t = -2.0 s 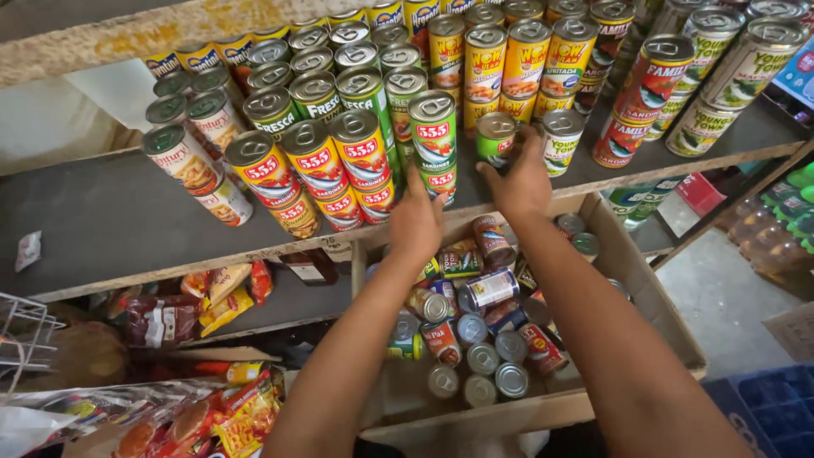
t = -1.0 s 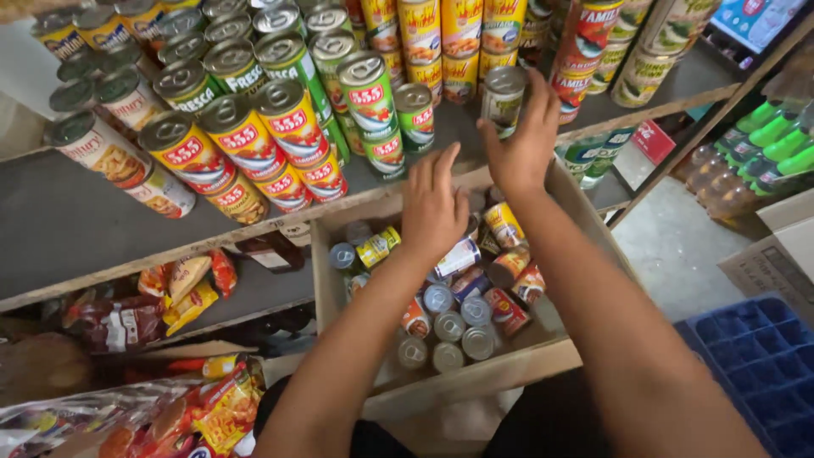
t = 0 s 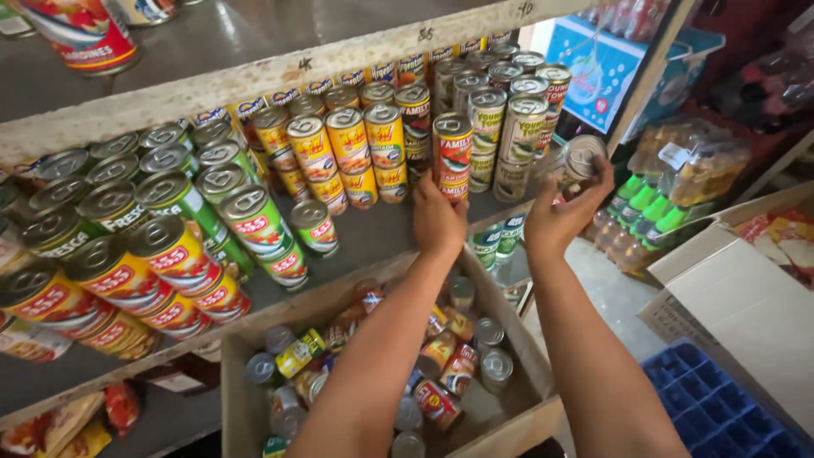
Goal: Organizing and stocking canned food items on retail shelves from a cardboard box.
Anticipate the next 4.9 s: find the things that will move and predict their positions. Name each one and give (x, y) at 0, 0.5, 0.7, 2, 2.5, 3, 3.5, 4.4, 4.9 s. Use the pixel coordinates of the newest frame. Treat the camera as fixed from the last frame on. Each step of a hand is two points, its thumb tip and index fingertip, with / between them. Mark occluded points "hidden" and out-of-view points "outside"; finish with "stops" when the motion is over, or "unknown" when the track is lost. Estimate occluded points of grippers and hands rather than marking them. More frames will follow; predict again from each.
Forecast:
pale Young's Town can: (570, 165) (545, 157) stops
red Family's sardines can: (453, 144) (446, 132) (446, 130) (441, 122) (443, 114) (439, 104) hidden hidden hidden
red Family's sardines can: (453, 186) (447, 172) (445, 170) (444, 159) (445, 149) (438, 141) (394, 181) stops
left hand: (465, 201)/(427, 170) (460, 192)/(425, 180) (456, 193)/(426, 182) (429, 152)/(417, 146) (435, 145)/(413, 144) (440, 167)/(428, 160) (421, 271)/(428, 256) (322, 421)/(306, 380) (387, 333)/(374, 299)
right hand: (547, 176)/(600, 155) (533, 167)/(566, 138) (505, 181)/(527, 157) (451, 194)/(458, 174) (448, 196)/(446, 166) (445, 190)/(441, 165) (431, 212)/(431, 199) (422, 366)/(422, 362) (414, 347)/(417, 341)

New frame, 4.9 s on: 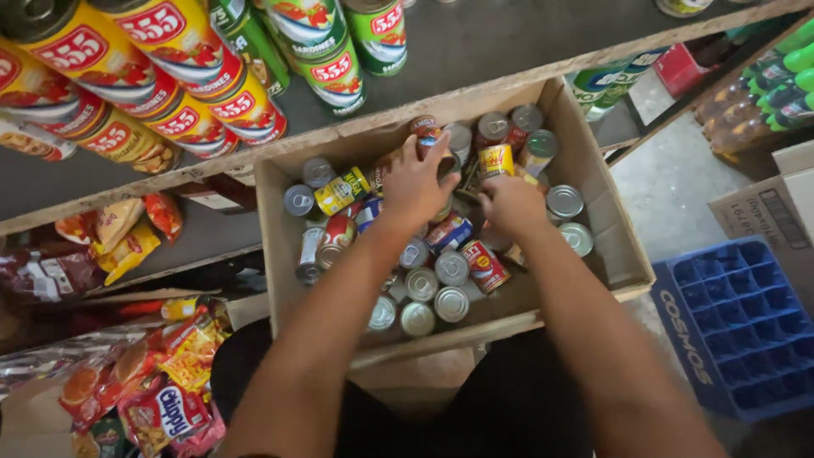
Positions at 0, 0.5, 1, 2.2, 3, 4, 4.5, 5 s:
red Family's sardines can: (429, 137) (458, 160) (480, 185) outside outside outside outside outside
red Family's sardines can: (483, 265) (483, 265) (491, 267) (445, 79) (492, 9) (506, 11) outside outside
left hand: (458, 178)/(448, 133) (468, 181)/(441, 171) (485, 268)/(467, 242) (429, 69)/(407, 52) outside (503, 31)/(479, 8) (513, 54)/(516, 11) (519, 51)/outside
right hand: (480, 200)/(484, 193) (469, 160)/(465, 184) (470, 182)/(486, 170) (478, 11)/outside outside (507, 11)/outside outside outside

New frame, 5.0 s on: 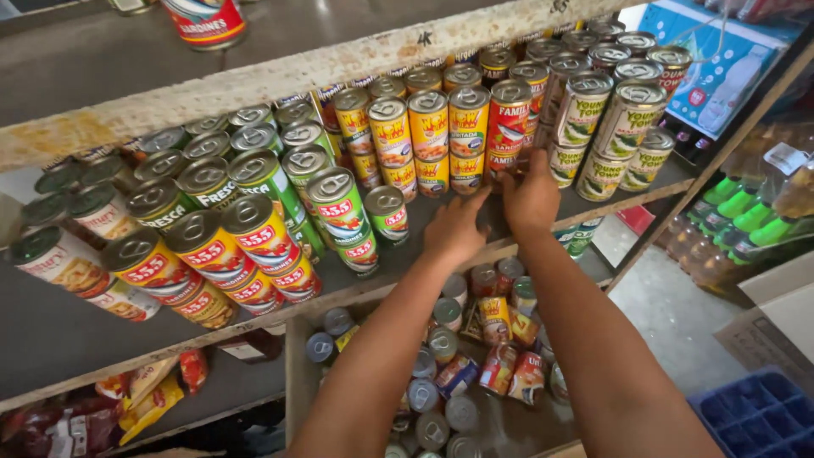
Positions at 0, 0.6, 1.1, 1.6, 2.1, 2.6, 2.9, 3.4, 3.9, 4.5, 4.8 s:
orange Uni-Pak squid can: hidden hidden hidden hidden hidden hidden (418, 394) (413, 399) (462, 371) (483, 400) (480, 402)
left hand: (489, 233)/(488, 186) (491, 229)/(488, 188) (488, 223)/(487, 198) (482, 287)/(489, 271) (445, 375)/(450, 352) (437, 394)/(430, 357) (415, 399)/(410, 380) (408, 414)/(413, 380) (433, 348)/(429, 327) (425, 381)/(422, 358) (424, 398)/(410, 360)
right hand: (502, 174)/(524, 155) (504, 167)/(520, 148) (503, 178)/(513, 147) (506, 269)/(501, 248) (495, 367)/(484, 351) (483, 386)/(454, 362) (482, 382)/(474, 374) (474, 384)/(459, 361) (480, 392)/(460, 357) (509, 409)/(474, 387) (515, 410)/(475, 387)

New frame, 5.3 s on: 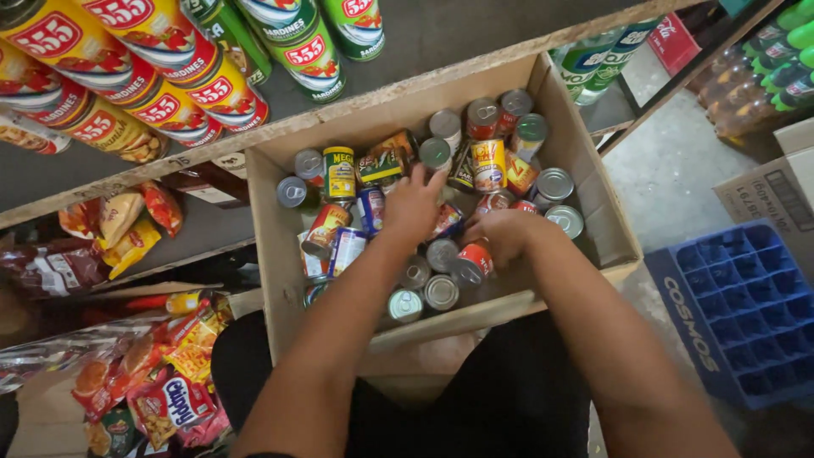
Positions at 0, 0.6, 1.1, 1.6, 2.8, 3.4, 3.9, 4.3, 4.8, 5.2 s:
orange Uni-Pak squid can: (472, 263) (473, 265) (446, 231) (379, 177) outside outside outside outside outside outside
orange Uni-Pak squid can: (402, 234) (396, 249) (352, 251) (320, 274) (419, 31) (436, 7) outside outside outside (482, 14)
left hand: (438, 205)/(440, 177) (392, 272)/(386, 224) (361, 254)/(346, 217) (319, 236)/(335, 213) (456, 53)/outside (453, 21)/outside (452, 20)/outside (479, 15)/outside (486, 21)/outside (474, 17)/outside
right hand: (504, 269)/(467, 250) (496, 265)/(464, 249) (468, 263)/(446, 230) (393, 181)/(379, 170) (442, 17)/outside outside outside outside outside outside

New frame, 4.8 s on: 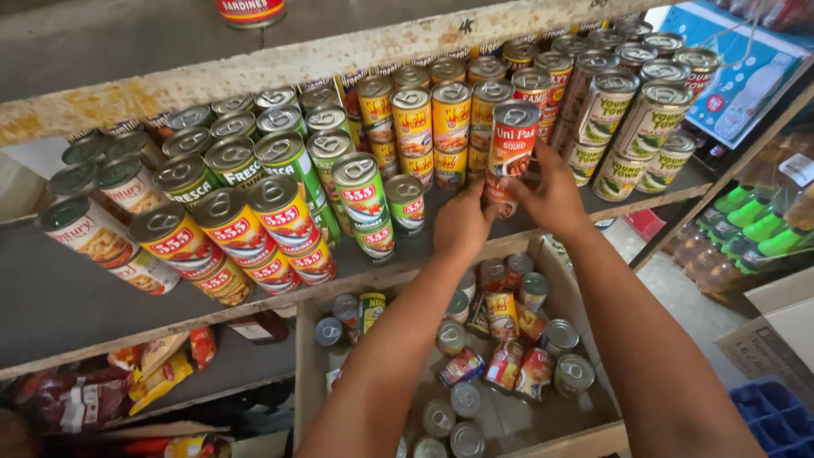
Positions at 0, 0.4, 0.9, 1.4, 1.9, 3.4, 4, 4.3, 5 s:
orange Uni-Pak squid can: (501, 192) (503, 211) (503, 211) (503, 211) (503, 211) (503, 211) (503, 211) (503, 211) hidden
orange Uni-Pak squid can: hidden hidden hidden (436, 320) (430, 343) (443, 365) (492, 269) (566, 176) (470, 159)
orange Uni-Pak squid can: (387, 409) (387, 409) (387, 409) (387, 409) (387, 409) (377, 420) (434, 306) (477, 209) (466, 212)
left hand: (499, 207)/(484, 182) (491, 205)/(479, 184) (457, 324)/(458, 312) (425, 346)/(420, 334) (433, 354)/(403, 354) (382, 442)/(376, 399) (454, 315)/(421, 262) (497, 222)/(460, 173) (486, 215)/(443, 173)
right hand: (504, 183)/(522, 135) (518, 198)/(556, 158) (473, 326)/(470, 313) (460, 363)/(443, 330) (448, 354)/(454, 340) (435, 372)/(434, 353) (490, 288)/(493, 262) (553, 200)/(584, 154) (467, 180)/(499, 117)

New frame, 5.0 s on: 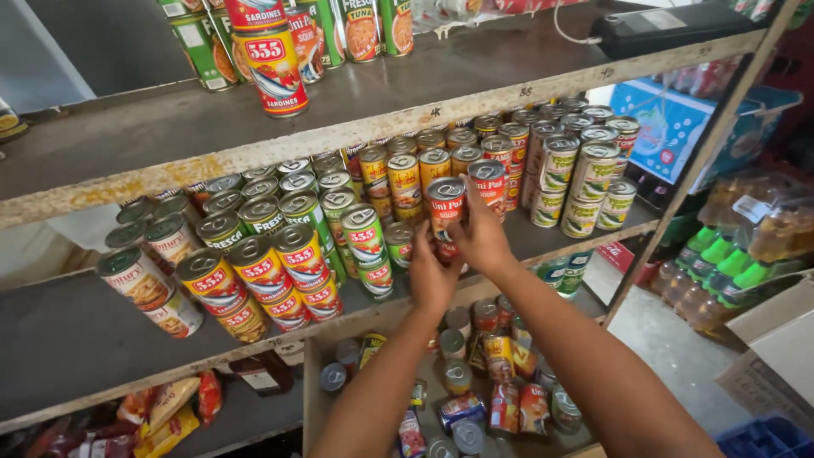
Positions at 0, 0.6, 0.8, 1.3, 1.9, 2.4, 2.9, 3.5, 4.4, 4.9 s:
orange Uni-Pak squid can: (446, 209) (451, 206) (451, 205) (456, 202) (462, 194) (461, 187) (461, 202) hidden hidden hidden
orange Uni-Pak squid can: (446, 251) (453, 256) (454, 254) (459, 249) (465, 239) (465, 233) (465, 244) stops
red and yellow can: hidden hidden hidden hidden hidden hidden hidden (369, 415) (411, 398) (424, 406)
left hand: (464, 253)/(426, 221) (448, 243)/(431, 223) (450, 240)/(431, 224) (457, 235)/(436, 220) (464, 224)/(443, 211) (464, 220)/(442, 206) (468, 299)/(468, 288) (377, 435)/(364, 404) (416, 448)/(395, 376) (403, 367)/(402, 361)
right hand: (445, 224)/(465, 176) (449, 225)/(476, 175) (462, 231)/(489, 188) (475, 237)/(494, 211) (482, 227)/(501, 206) (487, 229)/(514, 192) (488, 279)/(505, 253) (427, 416)/(422, 406) (409, 420)/(410, 392) (431, 429)/(429, 391)

